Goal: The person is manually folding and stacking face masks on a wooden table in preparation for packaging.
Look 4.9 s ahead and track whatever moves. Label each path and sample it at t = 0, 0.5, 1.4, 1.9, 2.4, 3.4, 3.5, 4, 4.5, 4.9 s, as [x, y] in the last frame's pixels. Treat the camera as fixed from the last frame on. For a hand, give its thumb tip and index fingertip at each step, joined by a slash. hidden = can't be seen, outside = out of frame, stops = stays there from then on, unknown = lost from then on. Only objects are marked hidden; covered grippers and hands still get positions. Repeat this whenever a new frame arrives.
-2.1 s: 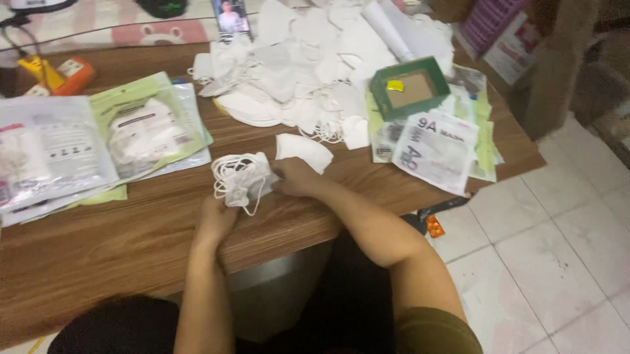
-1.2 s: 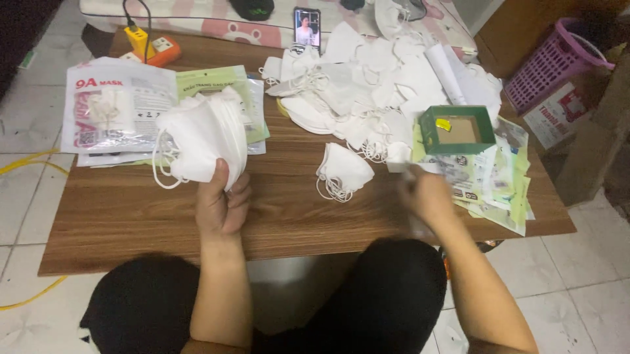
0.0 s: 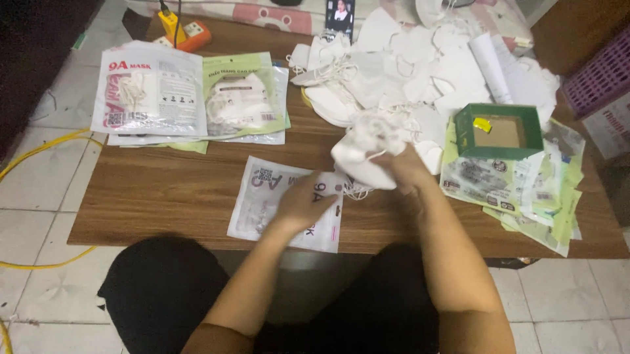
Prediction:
stack of white folded masks: [368, 155] [358, 164] [357, 169] [359, 167] [319, 181] [310, 196] [313, 196] [263, 196] [279, 204] [222, 110]
clear 9A MASK bag with dark lettering: [285, 205] [268, 188] [256, 188] [254, 187] [250, 192] [247, 198] [246, 198] [265, 195] [295, 199] [226, 103]
left hand: [335, 198]/[319, 174] [324, 202]/[318, 184] [309, 196]/[298, 183] [304, 199]/[295, 184] [297, 190]/[293, 183] [287, 186]/[286, 193] [287, 188]/[287, 192] [321, 219]/[322, 210] [272, 202]/[264, 180] [210, 124]/[191, 130]
right hand: [370, 164]/[373, 146] [358, 166]/[365, 148] [365, 173]/[373, 152] [368, 171]/[374, 153] [324, 189]/[328, 174] [309, 201]/[312, 183] [310, 201]/[316, 184] [293, 193]/[295, 177] [320, 162]/[323, 150] [381, 133]/[382, 128]

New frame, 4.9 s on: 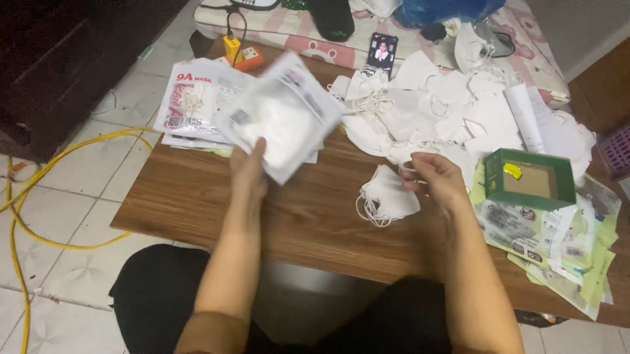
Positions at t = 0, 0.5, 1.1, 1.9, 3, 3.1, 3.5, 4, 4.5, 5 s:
stack of white folded masks: [276, 123] [272, 97] stops
clear 9A MASK bag with dark lettering: [281, 117] [274, 91] stops
small stack of white masks: [388, 195] [385, 186] [368, 195] [371, 195] [380, 188] stops
bunch of white folded masks: hidden hidden hidden hidden [350, 192] [336, 183] [330, 183] stops
left hand: [263, 134]/[243, 138] [314, 157]/[307, 149] [339, 177]/[339, 171] [340, 178]/[340, 172] [338, 173]/[342, 171] [321, 166]/[325, 163] [314, 166]/[320, 163] [319, 170]/[324, 166] stops
right hand: [416, 159]/[416, 155] [385, 192]/[396, 177] [371, 202]/[375, 187] [373, 199]/[377, 181] [370, 187]/[370, 183] [379, 185]/[378, 182] [374, 198]/[379, 183] [375, 196]/[378, 179] [375, 194]/[378, 178] [380, 196]/[382, 184]

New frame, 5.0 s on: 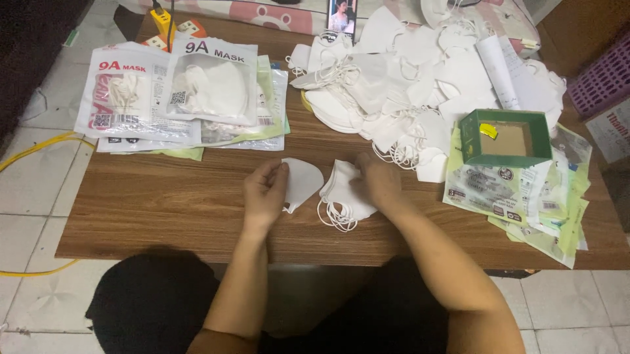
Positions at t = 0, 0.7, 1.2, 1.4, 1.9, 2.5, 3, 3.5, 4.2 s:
bunch of white folded masks: [299, 183] [300, 182] [299, 182] [299, 182] [297, 175] [314, 201] [323, 206] [325, 207] [291, 177]
white folded mask: hidden hidden hidden hidden [351, 196] [340, 205] [338, 206] [336, 208] hidden
left hand: [282, 168]/[288, 163] [284, 168]/[287, 164] [284, 168]/[289, 164] [287, 169]/[290, 164] [284, 166]/[288, 163] [307, 178]/[314, 175] [312, 182]/[319, 180] [307, 179]/[316, 177] [279, 172]/[282, 163]
right hand: [357, 184]/[358, 170] [354, 183]/[355, 175] [354, 185]/[354, 179] [353, 189]/[353, 178] [355, 185]/[355, 174] [344, 193]/[343, 180] [337, 193]/[338, 183] [337, 194]/[339, 186] [359, 179]/[356, 169]

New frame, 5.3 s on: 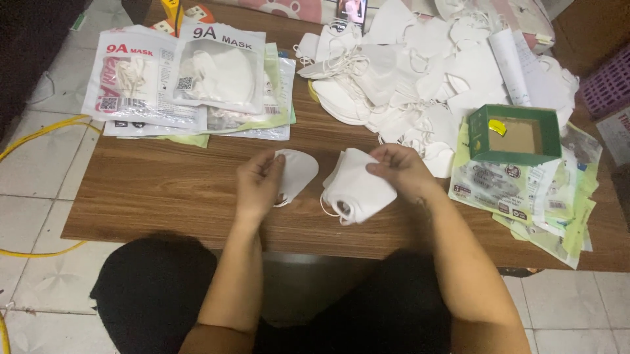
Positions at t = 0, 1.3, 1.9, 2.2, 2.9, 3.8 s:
bunch of white folded masks: [295, 174] [309, 193] [327, 198] [301, 173] [301, 176] [323, 199]
white folded mask: [361, 186] [343, 201] [338, 201] hidden hidden hidden
white folded mask: hidden hidden hidden [352, 180] [351, 182] [332, 200]
left hand: [279, 160]/[283, 153] [304, 168]/[309, 163] [318, 172]/[321, 165] [283, 159]/[288, 152] [283, 160]/[287, 151] [303, 171]/[313, 167]
right hand: [366, 171]/[367, 160] [349, 181]/[352, 172] [338, 180]/[344, 173] [362, 162]/[361, 154] [360, 175]/[359, 166] [331, 181]/[338, 178]

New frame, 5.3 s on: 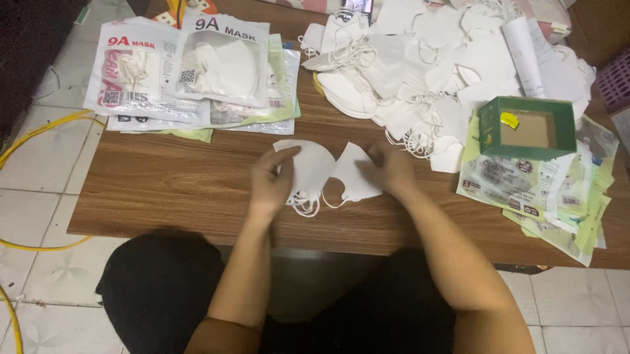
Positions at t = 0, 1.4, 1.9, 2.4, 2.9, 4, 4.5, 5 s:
bunch of white folded masks: [306, 171] [326, 177] [321, 173] [322, 175] [322, 174] [323, 178] [318, 177] [339, 194]
white folded mask: hidden hidden hidden [406, 154] [394, 151] [388, 167] [386, 178] [347, 195]
left hand: [289, 162]/[299, 150] [309, 162]/[312, 160] [301, 160]/[306, 159] [304, 161]/[308, 161] [304, 162]/[307, 160] [306, 161]/[312, 163] [312, 166]/[314, 164] [321, 170]/[327, 171]
right hand: [363, 166]/[370, 154] [426, 143]/[438, 126] [406, 184]/[391, 175] [422, 157]/[441, 144] [411, 159]/[420, 138] [393, 168]/[408, 148] [399, 153]/[402, 145] [350, 174]/[351, 168]

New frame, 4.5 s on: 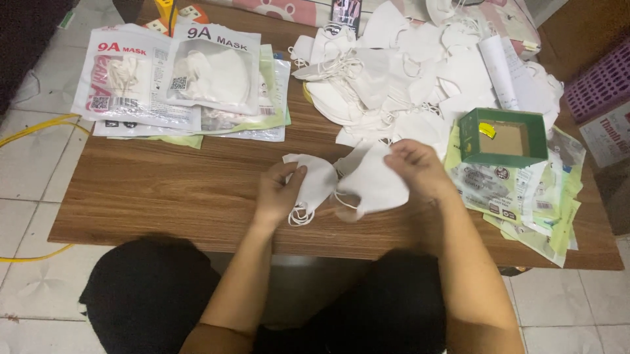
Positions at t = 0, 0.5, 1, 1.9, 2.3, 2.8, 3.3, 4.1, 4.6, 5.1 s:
bunch of white folded masks: [310, 182] [330, 199] [310, 180] [304, 178] [322, 192] [322, 192] [317, 186] [309, 191] [318, 194] [316, 193]
white folded mask: [375, 183] [338, 199] hidden hidden hidden hidden hidden hidden hidden hidden
white folded mask: hidden [379, 154] [366, 173] [362, 169] [332, 192] [330, 191] hidden hidden hidden hidden
white folded mask: hidden hidden hidden hidden [380, 156] [380, 156] [367, 167] [348, 187] [324, 193] [322, 192]
left hand: [304, 171]/[306, 169] [313, 175]/[319, 176] [300, 167]/[304, 167] [296, 165]/[298, 165] [304, 169]/[309, 169] [308, 172]/[306, 170] [293, 165]/[298, 162] [305, 172]/[311, 166] [306, 174]/[307, 173] [302, 172]/[304, 172]
right hand: [388, 159]/[390, 152] [341, 179]/[342, 173] [373, 160]/[375, 154] [375, 150]/[377, 144] [339, 174]/[341, 169] [339, 175]/[339, 169] [370, 173]/[384, 154] [349, 171]/[350, 163] [369, 163]/[369, 156] [369, 173]/[376, 165]

